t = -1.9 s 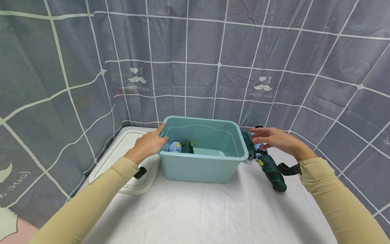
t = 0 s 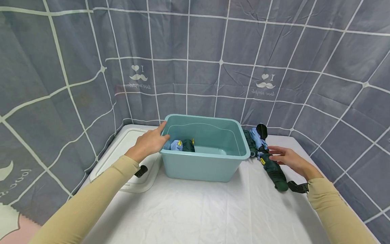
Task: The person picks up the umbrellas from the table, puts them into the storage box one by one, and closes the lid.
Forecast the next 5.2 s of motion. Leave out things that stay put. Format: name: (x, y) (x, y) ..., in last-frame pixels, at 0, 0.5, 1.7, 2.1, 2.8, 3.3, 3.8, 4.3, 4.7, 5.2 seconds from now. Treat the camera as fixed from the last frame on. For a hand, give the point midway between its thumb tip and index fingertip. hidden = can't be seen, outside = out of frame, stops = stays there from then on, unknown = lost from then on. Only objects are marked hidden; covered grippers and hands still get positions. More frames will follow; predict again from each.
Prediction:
dark green folded umbrella: (274, 172) (274, 172) (274, 172) (274, 172) (272, 173) (272, 169) (274, 163) (274, 156) (270, 147) (260, 137)
right hand: (267, 152) (270, 155) (269, 163) (270, 164) (269, 164) (270, 160) (271, 153) (271, 146) (267, 137) (257, 126)

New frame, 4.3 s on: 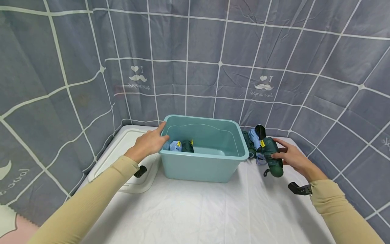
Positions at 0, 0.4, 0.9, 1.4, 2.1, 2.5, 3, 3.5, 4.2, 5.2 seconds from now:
dark green folded umbrella: (272, 157) (268, 148) (259, 137) (247, 134) (228, 130) (217, 135) (210, 142) (205, 146) (202, 148) (198, 148)
right hand: (269, 147) (266, 138) (256, 127) (242, 121) (223, 121) (213, 127) (204, 135) (198, 140) (195, 148) (194, 147)

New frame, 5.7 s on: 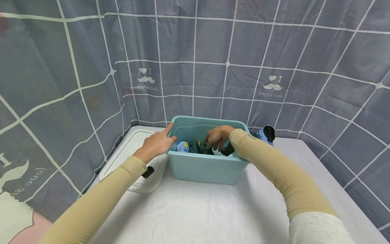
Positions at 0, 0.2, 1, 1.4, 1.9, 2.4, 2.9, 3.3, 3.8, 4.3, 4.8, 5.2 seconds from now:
light blue and black folded umbrella: (266, 136) (266, 136) (266, 136) (266, 136) (266, 136) (266, 136) (266, 136) (266, 136) (267, 139) (267, 140) (268, 141) (270, 142)
right hand: (203, 145) (205, 142) (219, 127) (234, 122) (254, 120) (263, 125) (267, 132) (269, 135) (268, 139) (266, 142) stops

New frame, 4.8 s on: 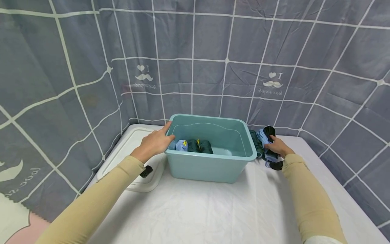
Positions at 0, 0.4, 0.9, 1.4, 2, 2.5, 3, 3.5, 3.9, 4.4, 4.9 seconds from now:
light blue and black folded umbrella: (268, 141) (268, 142) (270, 142) (273, 139) (273, 130) (266, 124) (258, 123) (245, 127) (235, 133) (227, 140) (225, 142)
right hand: (266, 141) (266, 141) (270, 141) (273, 136) (272, 126) (267, 119) (258, 117) (242, 121) (231, 126) (222, 135) (219, 139)

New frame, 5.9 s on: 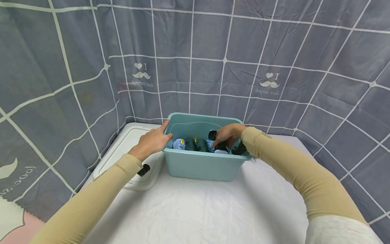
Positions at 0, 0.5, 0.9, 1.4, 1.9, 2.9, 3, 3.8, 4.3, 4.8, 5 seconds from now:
right hand: (211, 147) (214, 149) (215, 145) (218, 134) (230, 123) (256, 119) (257, 119) (259, 126) (257, 130) (254, 133) (255, 135)

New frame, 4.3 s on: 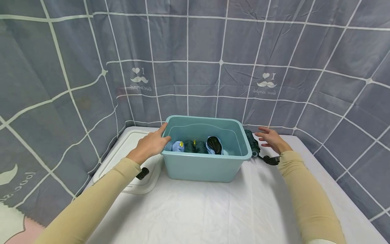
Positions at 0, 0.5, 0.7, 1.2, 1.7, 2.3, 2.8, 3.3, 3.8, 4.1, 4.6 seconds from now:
dark green folded umbrella: (253, 143) (253, 143) (253, 143) (252, 143) (252, 143) (253, 143) (253, 142) (255, 141) (258, 139) (259, 137) (260, 133)
right hand: (255, 130) (253, 133) (253, 135) (252, 139) (250, 140) (251, 140) (252, 140) (254, 138) (258, 136) (259, 134) (260, 129)

